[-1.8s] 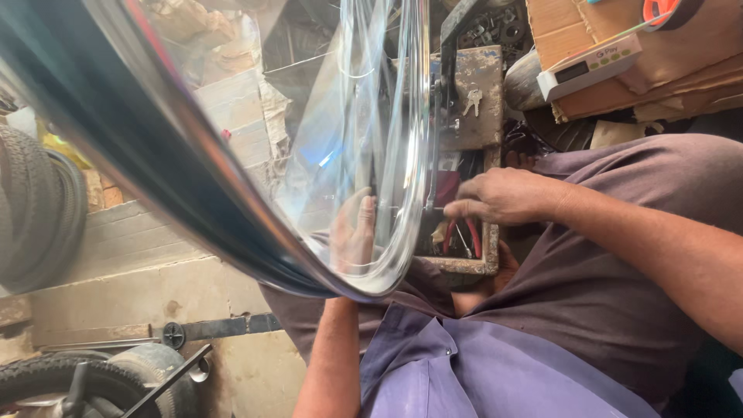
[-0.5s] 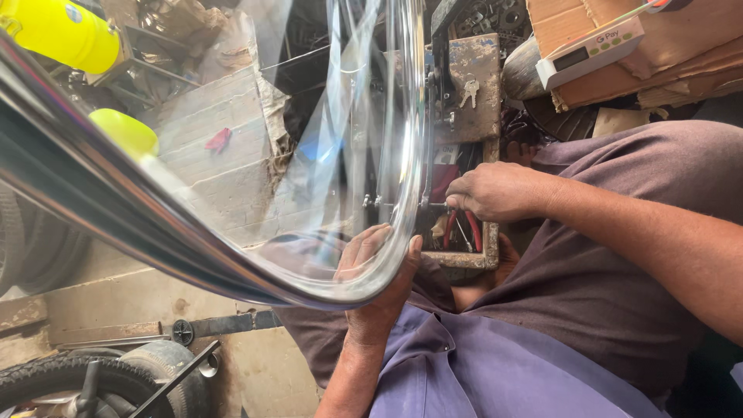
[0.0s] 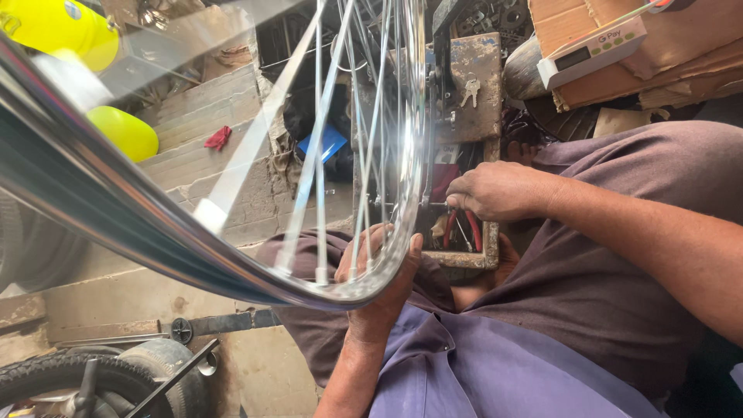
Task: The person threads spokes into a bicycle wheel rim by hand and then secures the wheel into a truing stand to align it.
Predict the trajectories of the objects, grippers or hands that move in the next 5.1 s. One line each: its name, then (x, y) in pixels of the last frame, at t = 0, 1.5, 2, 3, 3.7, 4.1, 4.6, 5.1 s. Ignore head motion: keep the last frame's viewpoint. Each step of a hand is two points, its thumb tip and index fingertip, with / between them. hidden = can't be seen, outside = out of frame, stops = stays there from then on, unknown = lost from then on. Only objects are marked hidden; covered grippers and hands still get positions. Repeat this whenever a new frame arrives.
chrome spoked bicycle wheel: (267, 168) (268, 175) (264, 171) (303, 173) (276, 165) (278, 164) (304, 160) (300, 165)
round metal spoke wrench: hidden hidden hidden (465, 125) (426, 188) (416, 194) (424, 191) (414, 191)
left hand: (417, 238)/(392, 232) (337, 293)/(327, 265) (367, 267)/(375, 253) (338, 279)/(329, 278) (398, 146)/(406, 156) (379, 160)/(389, 143) (389, 197)/(391, 178) (393, 190)/(395, 172)
right hand: (450, 202)/(459, 204) (453, 201)/(460, 201) (455, 201)/(463, 201) (466, 127)/(456, 109) (434, 183)/(421, 175) (430, 196)/(411, 179) (420, 183)/(405, 179) (423, 194)/(406, 175)

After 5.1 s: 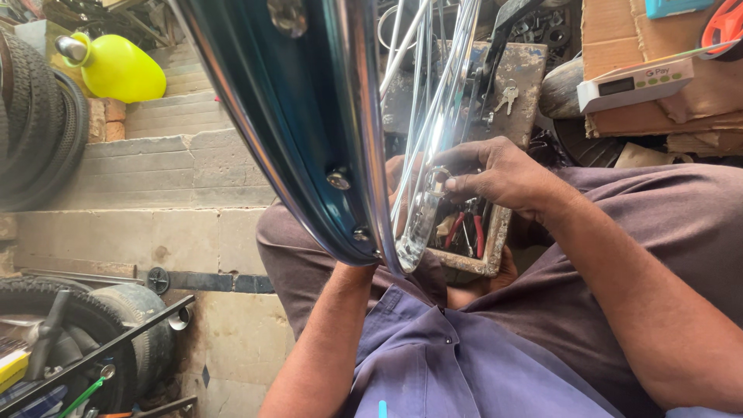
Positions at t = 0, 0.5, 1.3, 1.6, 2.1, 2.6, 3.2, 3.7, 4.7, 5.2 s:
chrome spoked bicycle wheel: (331, 128) (338, 131) (349, 132) (345, 131) (447, 123) (482, 124) (446, 117) (431, 92) (453, 123) (413, 126)
left hand: (422, 175)/(424, 158) (388, 180)/(381, 169) (389, 189)/(383, 174) (376, 181)/(373, 163) (426, 185)/(427, 162) (423, 185)/(425, 172) (424, 182)/(436, 170) (421, 177)/(427, 152) (398, 138)/(409, 138) (422, 152)/(426, 149)
right hand: (447, 186)/(432, 164) (430, 189)/(424, 179) (433, 187)/(421, 178) (446, 169)/(437, 165) (465, 201)/(464, 197) (497, 158)/(497, 145) (451, 193)/(452, 175) (455, 172)/(445, 172) (481, 139)/(497, 107) (473, 125)/(475, 118)

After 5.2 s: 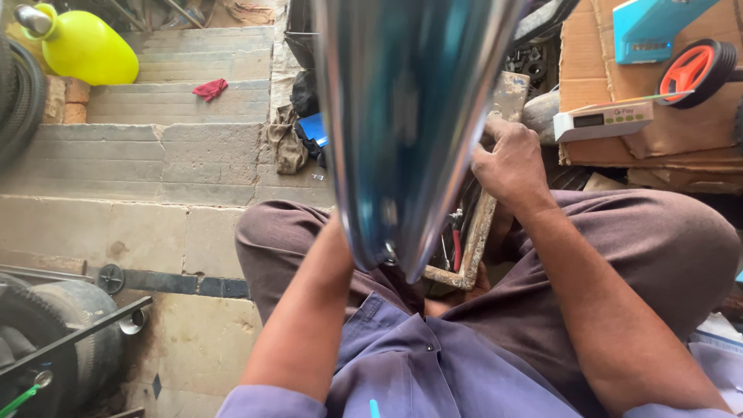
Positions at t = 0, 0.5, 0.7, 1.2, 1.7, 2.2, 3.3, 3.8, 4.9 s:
chrome spoked bicycle wheel: (406, 134) (377, 128) (355, 130) (388, 134) (389, 130) (416, 134) (437, 134) (435, 136) (413, 136)
round metal spoke wrench: hidden (451, 161) (432, 193) hidden hidden hidden hidden hidden hidden
left hand: (413, 160)/(416, 157) (353, 137)/(351, 131) (371, 179)/(369, 167) (396, 199)/(394, 185) (408, 198)/(410, 181) (401, 205)/(402, 183) (388, 171)/(399, 168) (402, 179)/(401, 156) (364, 126)/(381, 126)
right hand: (467, 139)/(469, 133) (454, 156)/(453, 140) (435, 189)/(430, 182) (429, 204)/(418, 199) (444, 192)/(424, 183) (437, 177)/(433, 172) (438, 194)/(439, 183) (478, 118)/(476, 117) (460, 129)/(462, 129)

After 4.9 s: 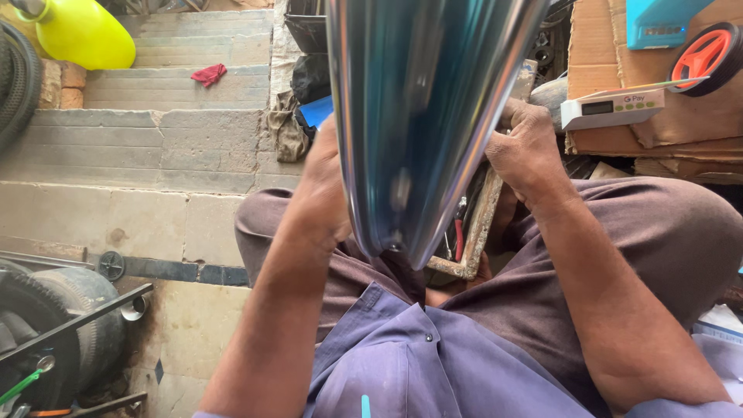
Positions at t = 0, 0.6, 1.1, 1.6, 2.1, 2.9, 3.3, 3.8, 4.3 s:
chrome spoked bicycle wheel: (418, 128) (401, 125) (397, 116) (434, 118) (386, 108) (444, 111) (459, 118) stops
left hand: (369, 116)/(385, 117) (408, 145)/(419, 141) (394, 178)/(404, 169) (414, 200)/(417, 182) (395, 195)/(400, 181) (394, 153)/(367, 147) (381, 265)/(378, 253) (390, 265)/(378, 256) (392, 259)/(378, 254)
right hand: (466, 122)/(468, 122) (460, 140)/(460, 130) (434, 177)/(434, 170) (443, 182)/(441, 179) (428, 169)/(424, 168) (470, 137)/(477, 131) (477, 136)/(486, 130) (480, 141)/(485, 133) (483, 141)/(487, 135)

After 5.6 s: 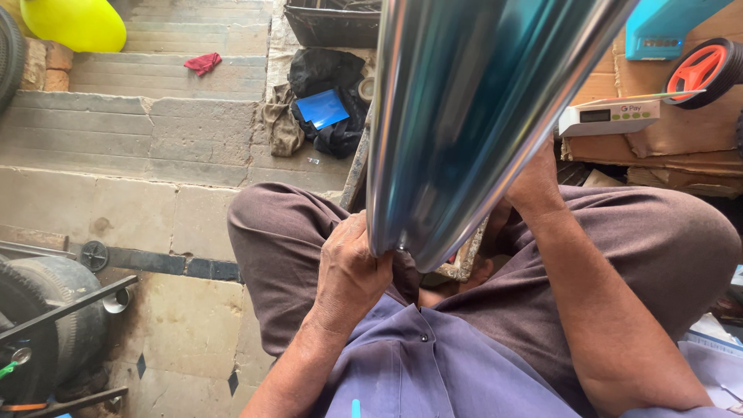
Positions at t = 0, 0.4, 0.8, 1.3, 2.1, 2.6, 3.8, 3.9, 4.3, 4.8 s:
chrome spoked bicycle wheel: (464, 128) (464, 130) (466, 128) (467, 129) (484, 129) (487, 130) (480, 132) (479, 132) (473, 134) (466, 135)
left hand: (389, 233)/(396, 222) (391, 232)/(395, 225) (392, 239)/(399, 224) (407, 248)/(403, 223) (402, 234)/(391, 208) (406, 235)/(399, 207) (398, 238)/(401, 219) (396, 235)/(401, 217) (410, 268)/(381, 223) (414, 254)/(388, 220)

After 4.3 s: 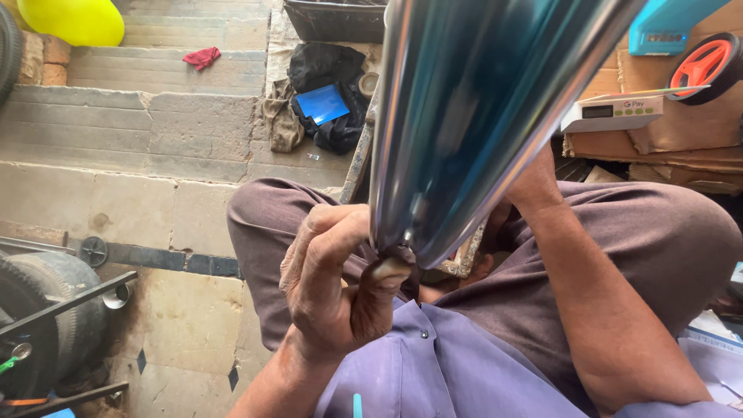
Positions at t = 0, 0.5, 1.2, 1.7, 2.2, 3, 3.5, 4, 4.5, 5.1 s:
chrome spoked bicycle wheel: (470, 128) (464, 129) (464, 130) (465, 131) (470, 132) (469, 133) (465, 132) (469, 132) (463, 129) (502, 98)
left hand: (408, 264)/(378, 219) (412, 250)/(385, 216) (411, 249)/(387, 214) (409, 252)/(390, 217) (410, 253)/(393, 223) (412, 253)/(391, 226) (411, 252)/(390, 225) (411, 252)/(390, 225) (415, 252)/(392, 223) (456, 143)/(441, 110)

